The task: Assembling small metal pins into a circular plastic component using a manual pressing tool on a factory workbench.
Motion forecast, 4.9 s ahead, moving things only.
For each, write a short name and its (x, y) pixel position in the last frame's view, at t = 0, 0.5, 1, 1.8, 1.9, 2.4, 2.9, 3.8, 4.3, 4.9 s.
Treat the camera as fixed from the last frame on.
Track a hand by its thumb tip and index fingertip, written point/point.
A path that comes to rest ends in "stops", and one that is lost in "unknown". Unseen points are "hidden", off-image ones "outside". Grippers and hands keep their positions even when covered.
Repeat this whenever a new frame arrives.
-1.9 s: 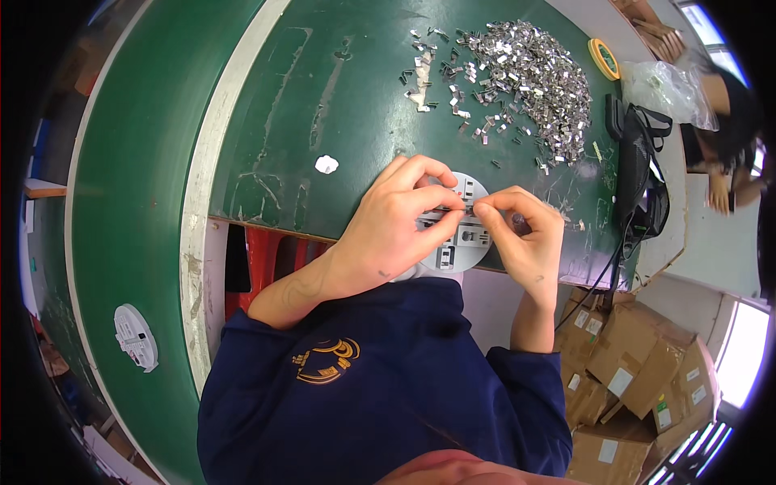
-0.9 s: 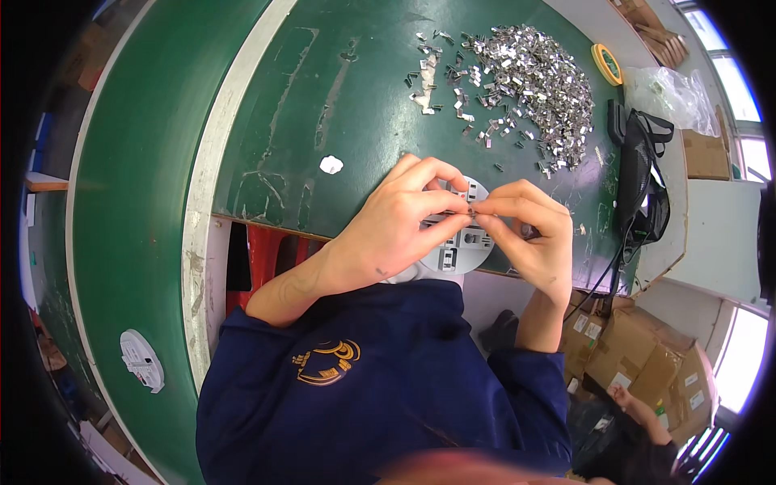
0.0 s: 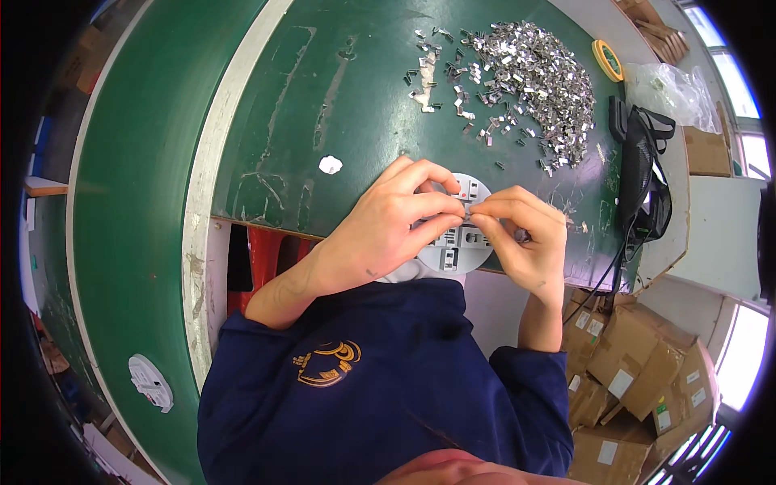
screwdriver-like pressing tool: (521, 235) (497, 247) (476, 249) (522, 216) (515, 218) (544, 189) (534, 226) (523, 256) (519, 248) (489, 236)
small metal clip: (468, 215) (458, 211) (453, 208) hidden hidden hidden hidden hidden hidden hidden
small metal clip: (500, 165) (500, 165) (500, 165) (500, 165) (500, 165) (500, 165) (487, 203) (471, 233) (466, 233) (449, 222)
right hand: (475, 216)/(476, 210) (468, 220)/(469, 211) (464, 228)/(461, 221) (550, 174)/(532, 237) (535, 171)/(521, 237) (516, 171)/(519, 170) (495, 210)/(491, 196) (475, 240)/(482, 233) (476, 236)/(478, 228) (459, 230)/(463, 220)

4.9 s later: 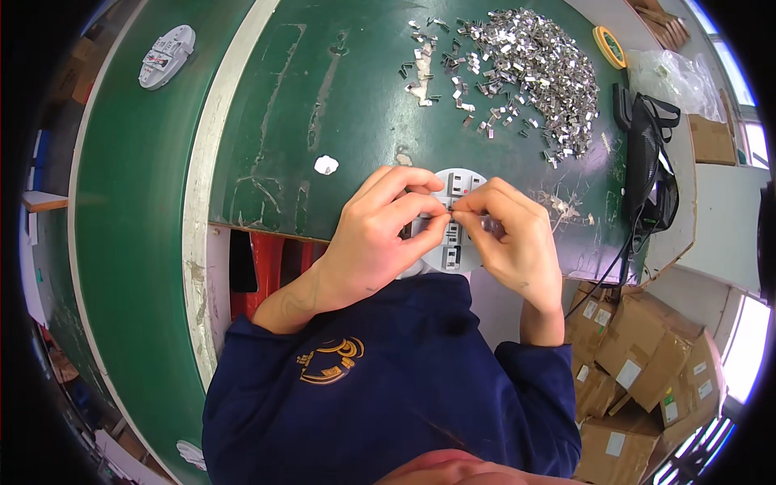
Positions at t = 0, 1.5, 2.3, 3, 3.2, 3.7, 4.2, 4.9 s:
round grey plastic socket plate: (452, 221) (456, 220) (140, 317) stops
round grey plastic socket plate: (166, 57) (166, 57) (166, 57) (381, 139) (460, 210) (471, 219) stops
screwdriver-like pressing tool: (491, 226) (519, 242) (542, 219) (501, 131) (513, 139) (550, 224) (532, 231) (532, 223)
small metal clip: hidden hidden hidden (475, 127) (488, 128) (494, 199) (478, 207) (477, 206)
left hand: (437, 220)/(438, 210) (451, 271)/(459, 168) (170, 128)/(118, 157) (381, 167)/(348, 82) (431, 238)/(464, 160) (441, 272)/(475, 188) (439, 220)/(448, 204) (439, 232)/(452, 215)
right hand: (461, 220)/(465, 209) (543, 208)/(497, 251) (546, 182)/(534, 223) (487, 134)/(493, 127) (492, 135)/(498, 127) (501, 205)/(505, 191) (492, 215)/(494, 205) (491, 213)/(489, 202)

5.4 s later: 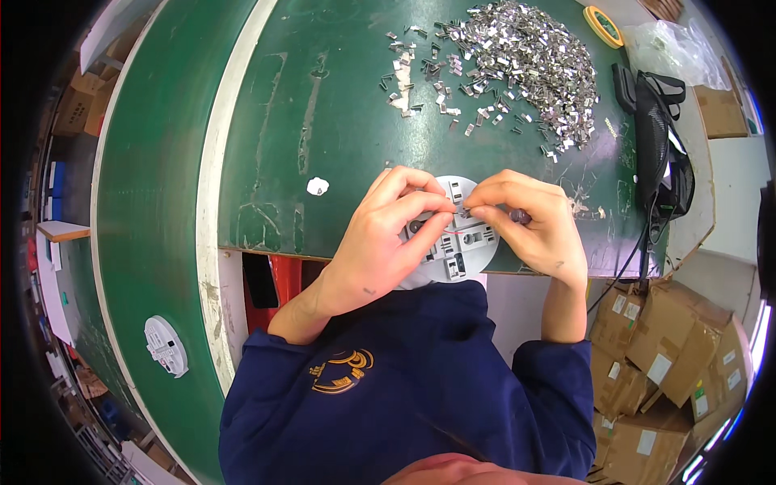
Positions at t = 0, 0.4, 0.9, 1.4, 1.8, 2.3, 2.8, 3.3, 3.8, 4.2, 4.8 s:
screwdriver-like pressing tool: (519, 217) (510, 215) (497, 237) (470, 254) (518, 209) (509, 212) (500, 208) (552, 151) (519, 151) (521, 255) (530, 262)
small metal clip: (462, 209) (458, 208) (445, 212) hidden hidden hidden hidden hidden hidden hidden hidden
small metal clip: hidden hidden hidden hidden hidden hidden hidden hidden (468, 136) (455, 238) (472, 234)
left hand: (440, 220)/(447, 206) (440, 220)/(445, 208) (429, 225)/(432, 210) (426, 226)/(431, 211) (437, 252)/(432, 198) (456, 280)/(442, 181) (457, 281)/(439, 185) (454, 280)/(443, 184) (451, 278)/(440, 181) (448, 258)/(448, 233) (443, 242)/(449, 227)
right hand: (478, 211)/(472, 202) (473, 211)/(467, 202) (461, 221)/(459, 209) (458, 227)/(449, 221) (477, 200)/(488, 218) (549, 172)/(528, 242) (513, 145)/(505, 229) (519, 116)/(516, 160) (474, 144)/(478, 135) (460, 246)/(460, 234) (477, 244)/(476, 232)

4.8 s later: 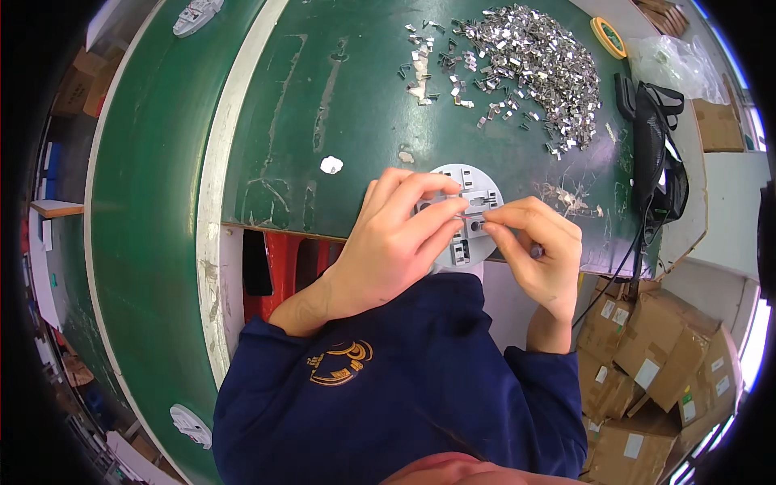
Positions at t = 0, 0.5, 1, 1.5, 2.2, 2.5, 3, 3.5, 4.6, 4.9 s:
screwdriver-like pressing tool: (536, 250) (523, 246) (522, 245) (519, 241) (516, 242) (519, 239) (513, 238) (518, 241) (469, 230) (476, 223)
small metal clip: (481, 221) (473, 215) (473, 212) (475, 209) (472, 209) (472, 206) (470, 209) (471, 212) (452, 198) hidden
left hand: (451, 228)/(460, 212) (453, 221)/(458, 211) (450, 220)/(453, 210) (452, 216)/(456, 209) (453, 212)/(461, 202) (453, 210)/(462, 200) (452, 213)/(460, 203) (450, 218)/(458, 207) (442, 213)/(445, 199) (443, 224)/(445, 187)
right hand: (485, 231)/(486, 219) (484, 219)/(487, 213) (486, 218)/(491, 212) (486, 212)/(490, 209) (481, 214)/(484, 210) (484, 212)/(490, 208) (482, 212)/(486, 207) (483, 217)/(487, 211) (472, 218)/(473, 207) (475, 217)/(475, 204)

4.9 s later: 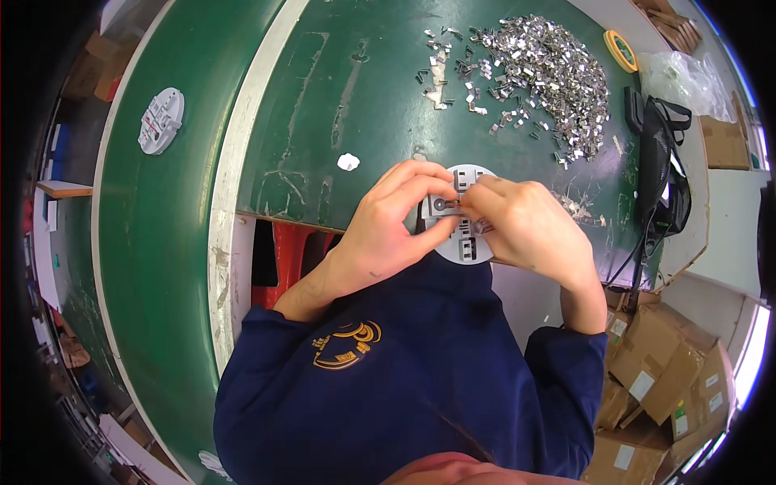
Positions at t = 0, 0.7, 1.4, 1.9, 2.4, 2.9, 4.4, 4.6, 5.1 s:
round grey plastic socket plate: (467, 215) (467, 220) (472, 217) (410, 171) (173, 136) stops
round grey plastic socket plate: (161, 120) (161, 120) (161, 120) (161, 120) (161, 120) (147, 192) (470, 193) (472, 201) (475, 205)
screwdriver-like pressing tool: (480, 227) (528, 197) (525, 224) (554, 198) (517, 186) (536, 189) (555, 204) (555, 212) (544, 214)
small metal clip: hidden hidden hidden hidden hidden hidden (500, 179) (493, 198) (487, 208)
left hand: (449, 226)/(453, 191) (457, 256)/(463, 165) (457, 259)/(467, 168) (402, 205)/(366, 101) (215, 148)/(158, 147) (170, 159)/(130, 182) (457, 198)/(465, 181) (466, 215)/(474, 201) (469, 218)/(475, 208)
right hand: (480, 221)/(480, 209) (489, 190)/(508, 208) (550, 180)/(507, 224) (610, 169)/(572, 196) (569, 153)/(537, 174) (523, 151)/(519, 170) (507, 186)/(506, 175) (508, 203)/(507, 195) (502, 214)/(497, 203)

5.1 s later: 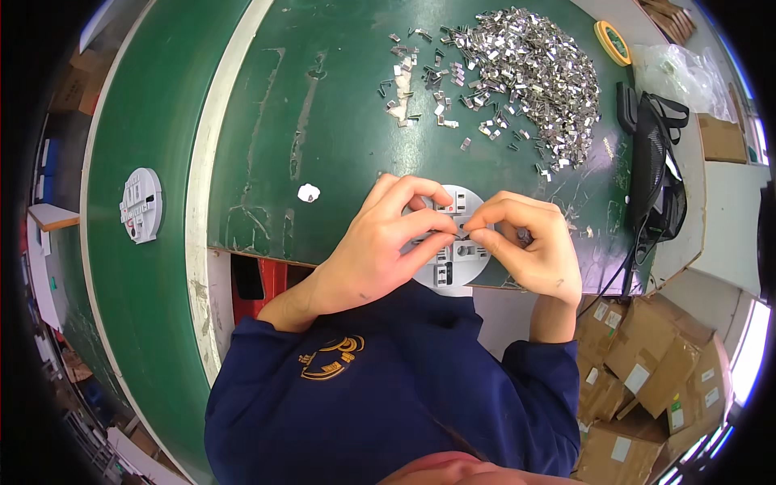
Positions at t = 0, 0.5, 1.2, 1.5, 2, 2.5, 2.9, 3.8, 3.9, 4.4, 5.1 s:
round grey plastic socket plate: (444, 236) (443, 236) (442, 238) (439, 237) (444, 235) (442, 236) (440, 224) (436, 221) stops
screwdriver-like pressing tool: (524, 236) (505, 245) (454, 268) (517, 239) (508, 219) (497, 216) (503, 150) (530, 261) (520, 271) (490, 286) (496, 251)
small metal clip: (466, 143) (466, 143) (466, 143) (466, 143) (466, 143) (466, 143) (466, 143) (467, 227) (463, 230) (455, 222) (442, 220)
left hand: (443, 242)/(448, 232) (433, 237)/(439, 225) (427, 233)/(433, 219) (431, 254)/(437, 204) (445, 290)/(446, 190) (444, 288)/(446, 188) (444, 278)/(443, 180) (440, 229)/(449, 216) (441, 230)/(449, 218) (439, 220)/(443, 210) (427, 225)/(428, 212)
right hand: (478, 237)/(473, 227) (466, 228)/(463, 222) (458, 253)/(447, 221) (474, 215)/(483, 234) (550, 177)/(521, 247) (524, 170)/(499, 235) (476, 138)/(477, 133) (472, 238)/(474, 225) (473, 235)/(476, 226) (463, 229)/(465, 224) (457, 226)/(459, 216)

